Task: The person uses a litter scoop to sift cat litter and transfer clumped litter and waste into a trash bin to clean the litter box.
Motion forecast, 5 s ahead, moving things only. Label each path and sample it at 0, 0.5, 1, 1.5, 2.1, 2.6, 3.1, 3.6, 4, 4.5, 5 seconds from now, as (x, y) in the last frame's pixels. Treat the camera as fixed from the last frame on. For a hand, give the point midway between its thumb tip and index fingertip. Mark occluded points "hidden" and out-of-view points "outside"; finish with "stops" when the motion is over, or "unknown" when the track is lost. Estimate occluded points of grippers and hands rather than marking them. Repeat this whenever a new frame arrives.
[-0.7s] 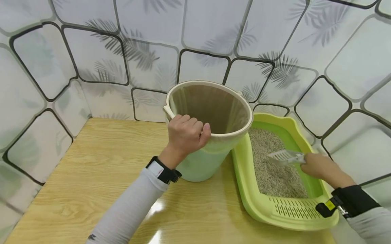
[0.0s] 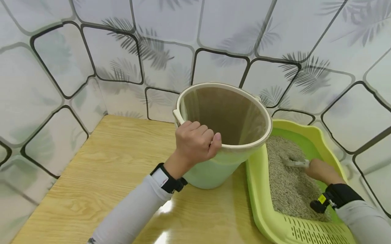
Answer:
white slotted litter scoop: hidden (287, 152) (297, 154) (308, 147) (321, 139) (328, 134) (304, 148) (293, 146) (308, 148) (312, 144) (314, 136)

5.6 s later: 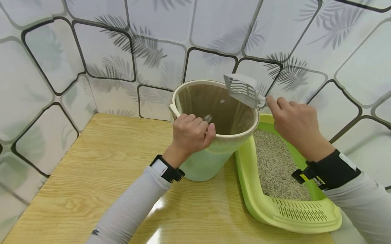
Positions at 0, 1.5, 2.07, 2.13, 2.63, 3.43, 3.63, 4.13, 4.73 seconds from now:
white slotted litter scoop: (247, 94) (274, 168) (261, 147) (263, 147) (281, 149) (295, 139) (299, 138) (303, 132) (303, 135)
right hand: (273, 101) (286, 173) (264, 155) (266, 156) (283, 166) (299, 157) (300, 155) (305, 151) (307, 155)

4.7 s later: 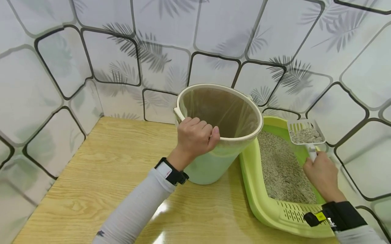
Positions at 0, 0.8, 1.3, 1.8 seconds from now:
white slotted litter scoop: (307, 138) (288, 139) (302, 139) (290, 142)
right hand: (312, 158) (294, 156) (306, 159) (296, 160)

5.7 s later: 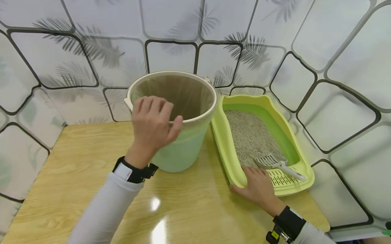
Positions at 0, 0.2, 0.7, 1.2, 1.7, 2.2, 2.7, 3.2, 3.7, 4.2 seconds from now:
lime green litter box: (257, 143) (258, 143) (258, 142) (254, 142) (250, 144) (249, 145) (246, 145) (246, 146) (237, 138) (231, 132)
left hand: (177, 114) (234, 137) (235, 141) (232, 149) (229, 155) (216, 133) (218, 150) (203, 146) (207, 155) (213, 156)
right hand: (236, 176) (237, 176) (237, 175) (240, 179) (250, 185) (233, 165) (245, 171) (241, 170) (245, 164) (251, 156)

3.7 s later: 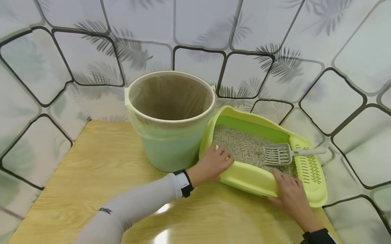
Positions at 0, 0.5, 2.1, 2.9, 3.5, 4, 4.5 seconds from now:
white slotted litter scoop: (290, 154) (290, 154) (266, 138) (259, 149) (239, 134) (236, 134) (245, 138)
lime green litter box: (260, 155) (253, 147) stops
left hand: (226, 168) (233, 171) (143, 120) stops
right hand: (267, 184) (274, 175) (291, 138) (287, 157) (267, 140) (259, 141) (270, 153)

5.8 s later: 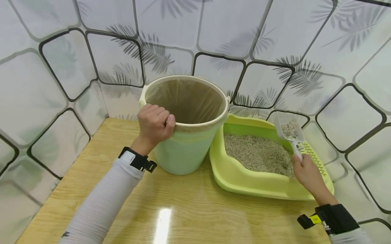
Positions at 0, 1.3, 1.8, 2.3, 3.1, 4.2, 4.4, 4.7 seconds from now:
white slotted litter scoop: (292, 134) (274, 137) (270, 137) (283, 137) (264, 101) (210, 103) (200, 103) (216, 74)
right hand: (294, 158) (282, 157) (280, 156) (291, 158) (279, 117) unknown

